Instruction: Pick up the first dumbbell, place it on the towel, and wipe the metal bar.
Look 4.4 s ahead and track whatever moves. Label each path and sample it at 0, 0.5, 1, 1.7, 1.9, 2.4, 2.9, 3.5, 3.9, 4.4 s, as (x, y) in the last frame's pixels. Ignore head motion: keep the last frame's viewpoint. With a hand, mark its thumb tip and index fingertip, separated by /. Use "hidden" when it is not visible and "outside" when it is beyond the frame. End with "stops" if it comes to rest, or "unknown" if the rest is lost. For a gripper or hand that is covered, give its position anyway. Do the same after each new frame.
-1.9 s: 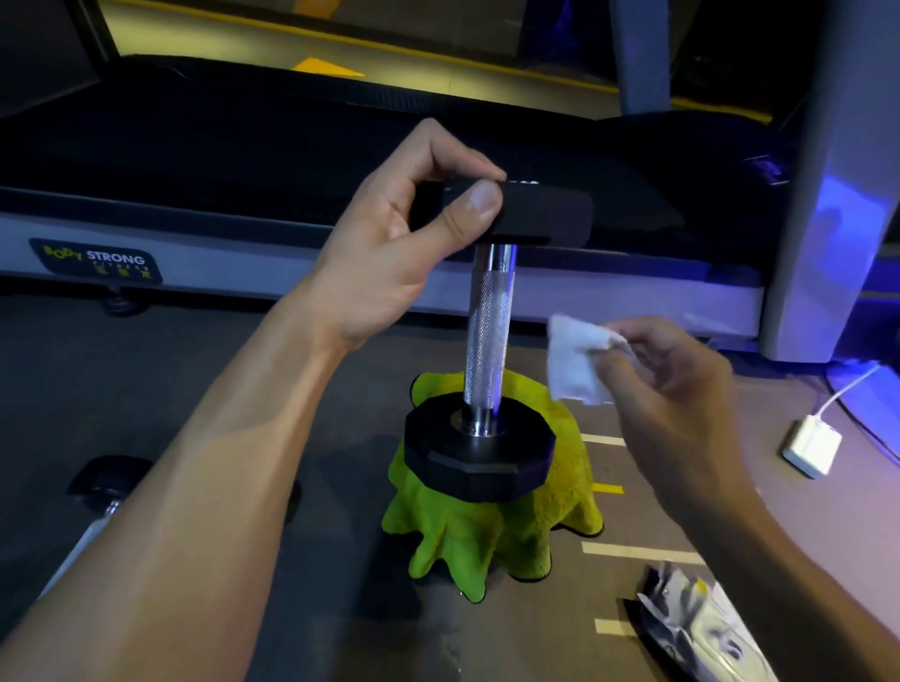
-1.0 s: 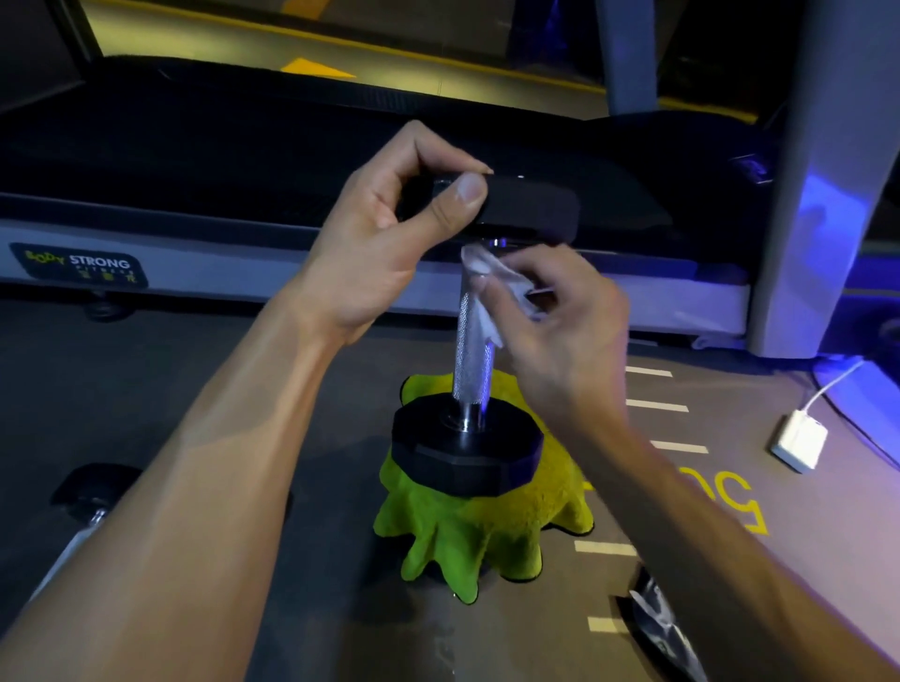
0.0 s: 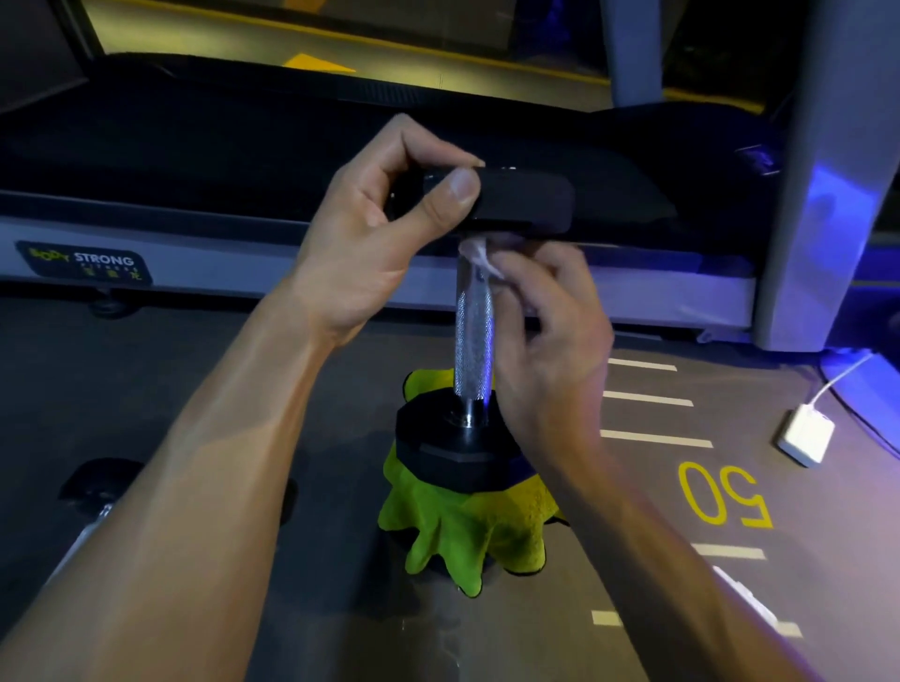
white wet wipe: (482, 257) (496, 357) (476, 422) (525, 369) (526, 328) (525, 339) (535, 340) (533, 311) (516, 375) (454, 390)
left hand: (466, 180)/(467, 172) (492, 188)/(471, 181) (506, 208)/(468, 187) (512, 201)/(472, 187) (509, 205)/(471, 183) (509, 208)/(471, 188) (510, 209)/(471, 194) (515, 208)/(475, 194) (508, 207)/(469, 196) (507, 211)/(467, 195)
right hand: (507, 286)/(486, 263) (528, 365)/(502, 357) (497, 431)/(460, 429) (523, 344)/(527, 356) (514, 308)/(521, 339) (544, 294)/(544, 313) (555, 311)/(549, 326) (541, 271)/(532, 288) (525, 343)/(504, 377) (458, 416)/(447, 378)

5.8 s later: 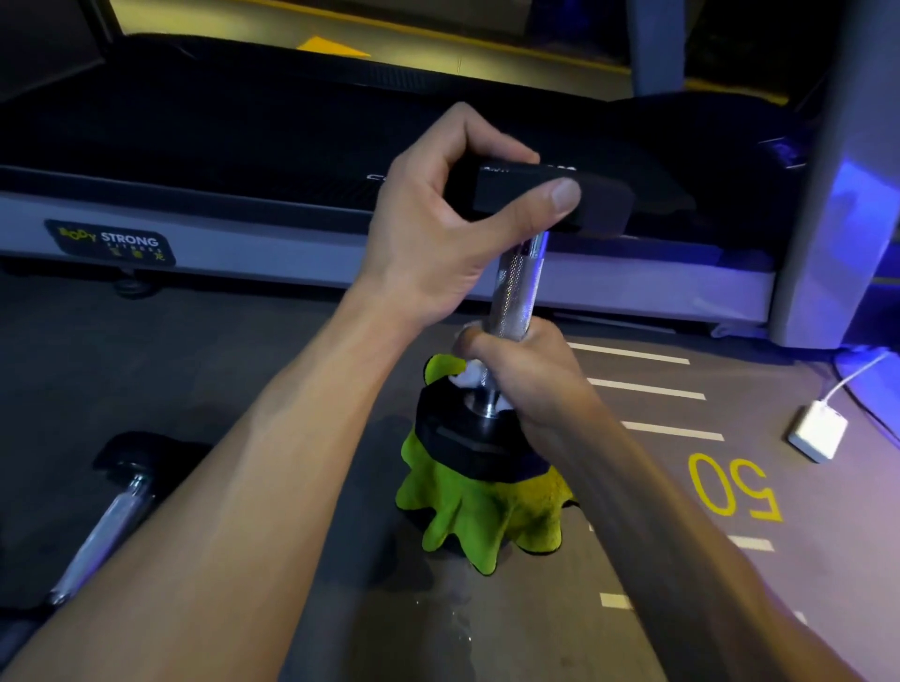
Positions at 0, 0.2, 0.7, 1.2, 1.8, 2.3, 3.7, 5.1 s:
white wet wipe: (471, 377) (482, 376) (480, 374) (513, 364) (501, 362) (538, 293) (521, 266) (565, 287)
left hand: (548, 198)/(507, 182) (553, 197)/(507, 180) (554, 196)/(512, 176) (563, 204)/(522, 176) (550, 202)/(508, 181) (552, 212)/(508, 190) (545, 183)/(502, 175) (568, 196)/(514, 182)
right hand: (457, 350)/(468, 351) (471, 321)/(466, 343) (460, 313)/(473, 340) (515, 279)/(494, 334) (520, 369)/(487, 311) (533, 296)/(511, 325) (530, 251)/(489, 270) (571, 277)/(571, 249)

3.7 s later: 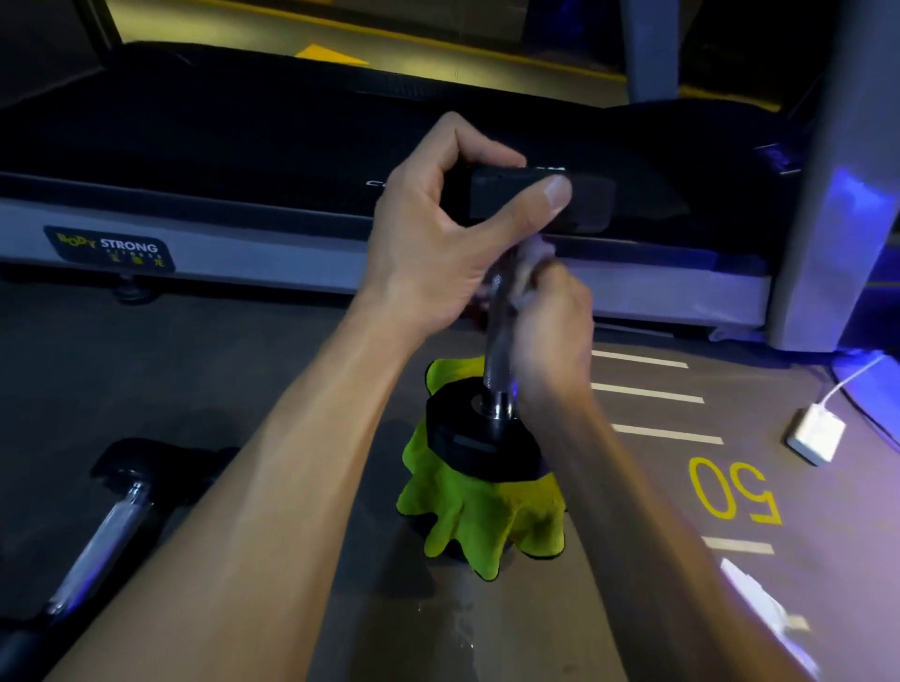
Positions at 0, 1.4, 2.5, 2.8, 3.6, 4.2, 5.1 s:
black faceted dumbbell with chrome bar: (503, 321) (512, 329) (525, 326) (522, 328) (530, 328) (550, 339) (554, 339)
white wet wipe: (523, 271) (568, 292) (546, 397) (540, 424) (533, 413) (509, 416) (477, 421)
left hand: (548, 189)/(505, 181) (571, 202)/(517, 189) (601, 194)/(542, 188) (599, 198)/(539, 190) (618, 203)/(559, 189) (659, 229)/(591, 204) (666, 227)/(600, 206)
right hand: (532, 256)/(492, 274) (574, 281)/(573, 254) (476, 386)/(457, 373) (542, 402)/(542, 417) (538, 394)/(542, 410) (478, 400)/(451, 389) (495, 409)/(484, 408)

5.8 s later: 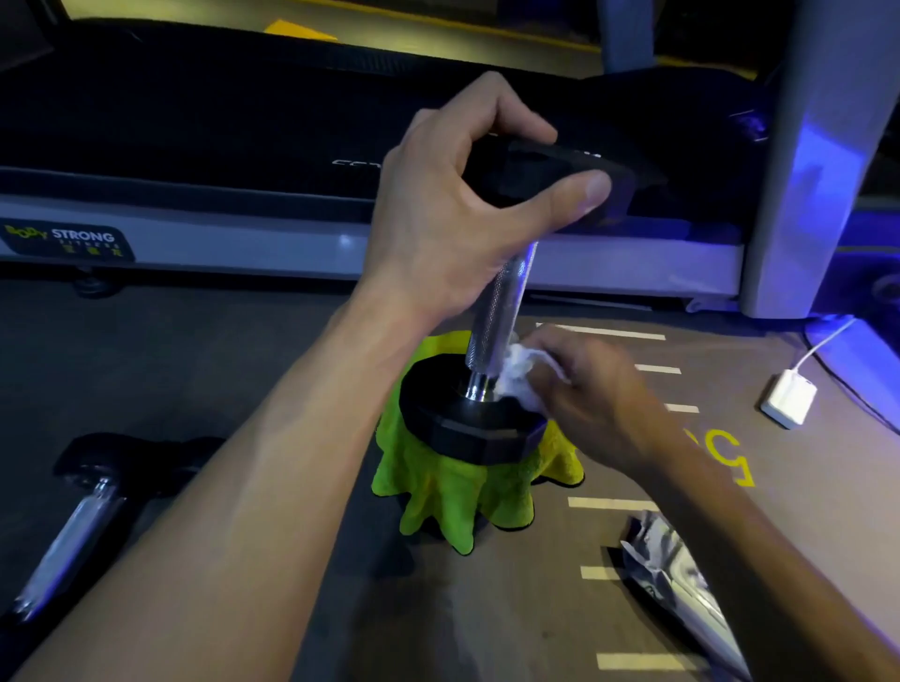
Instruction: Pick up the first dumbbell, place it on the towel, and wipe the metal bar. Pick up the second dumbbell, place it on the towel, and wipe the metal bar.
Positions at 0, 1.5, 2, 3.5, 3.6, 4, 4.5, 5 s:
black faceted dumbbell with chrome bar: (501, 302) (476, 291) (481, 308) (307, 564) stops
black round dumbbell with chrome bar: (133, 525) (133, 525) (133, 525) (133, 525) (133, 525) (99, 565) outside (459, 297)
white wet wipe: (525, 373) (467, 331) (484, 367) (344, 593) (337, 603) (319, 600) (324, 547) (565, 449)
left hand: (596, 175)/(532, 158) (530, 162)/(473, 137) (489, 291)/(478, 311) (274, 531)/(272, 510) (206, 502)/(202, 489) (211, 512)/(198, 546) (186, 450)/(186, 473) (460, 252)/(463, 255)
right hand: (534, 370)/(519, 379) (477, 294)/(452, 320) (495, 375)/(478, 385) (344, 555)/(342, 550) (334, 562)/(329, 577) (319, 568)/(313, 569) (348, 502)/(311, 506) (609, 416)/(558, 407)

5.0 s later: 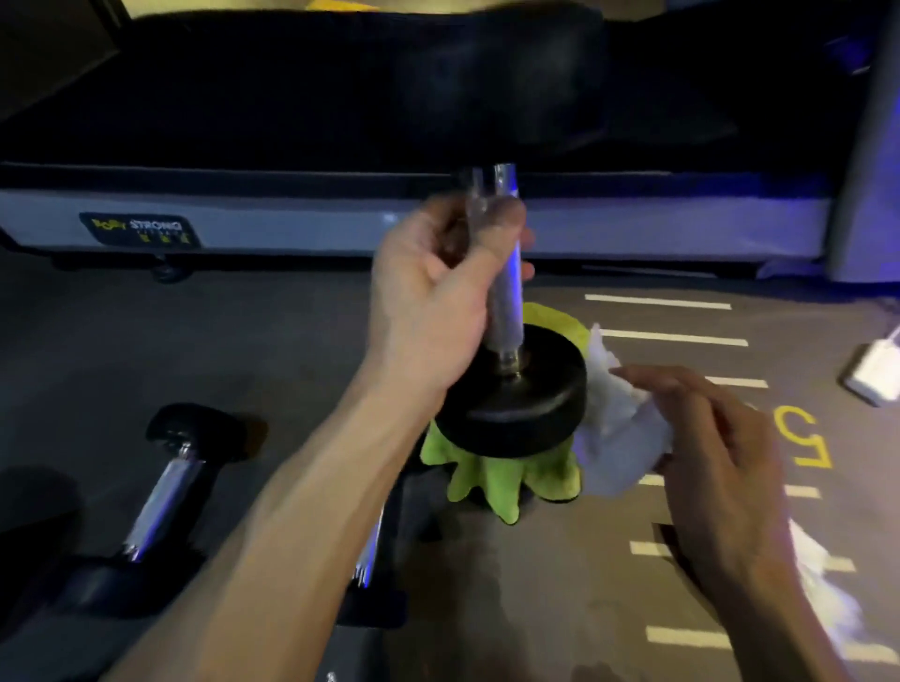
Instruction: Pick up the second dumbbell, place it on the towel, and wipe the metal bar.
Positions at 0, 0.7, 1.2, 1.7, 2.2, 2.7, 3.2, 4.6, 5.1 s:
black round dumbbell with chrome bar: (501, 267) (555, 269) (556, 263) (551, 272) (542, 267) (546, 269) (546, 270) (541, 261) (544, 262)
white wet wipe: (613, 422) (580, 300) (575, 303) (626, 333) (552, 369) (534, 348) (532, 371) (531, 301) (531, 196)
left hand: (502, 220)/(504, 223) (572, 209)/(551, 218) (536, 190)/(532, 56) (550, 197)/(541, 65) (547, 185)/(536, 56) (544, 189)/(534, 60) (548, 187)/(538, 60) (559, 139)/(541, 51) (528, 71)/(545, 55)
right hand: (662, 388)/(607, 379) (571, 291)/(543, 280) (566, 294)/(545, 259) (649, 334)/(603, 318) (546, 382)/(508, 366) (539, 346)/(510, 330) (542, 367)/(531, 381) (549, 309)/(531, 292) (570, 204)/(561, 192)

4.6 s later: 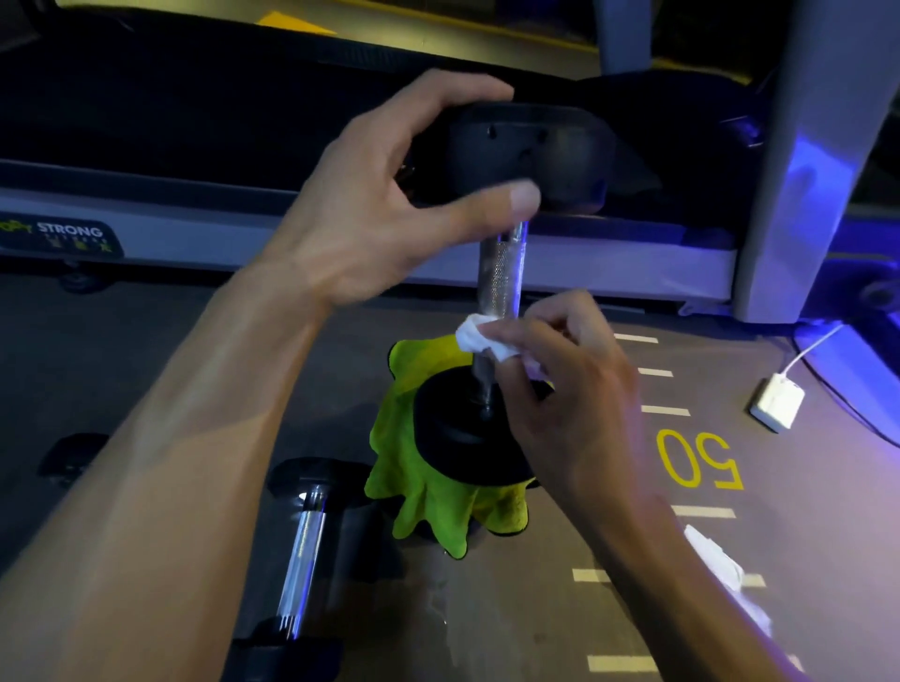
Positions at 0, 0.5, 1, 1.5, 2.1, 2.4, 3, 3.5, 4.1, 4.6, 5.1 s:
white wet wipe: (485, 337) (488, 238) (498, 263) (487, 271) (471, 325) (477, 348) (482, 388) (467, 387) (506, 250) (482, 340) (506, 242)
left hand: (516, 190)/(500, 107) (489, 125)/(504, 110) (480, 133)/(490, 110) (481, 128)/(486, 110) (474, 135)/(482, 110) (473, 136)/(477, 113) (505, 142)/(495, 116) (568, 158)/(480, 122) (537, 167)/(481, 119) (542, 169)/(483, 124) (533, 160)/(475, 119)
right hand: (502, 346)/(485, 329) (524, 247)/(516, 236) (536, 285)/(519, 259) (515, 275)/(495, 260) (501, 329)/(476, 327) (517, 350)/(481, 347) (513, 411)/(488, 384) (484, 396)/(471, 412) (532, 282)/(522, 266) (510, 347)/(491, 337) (485, 322)/(495, 257)

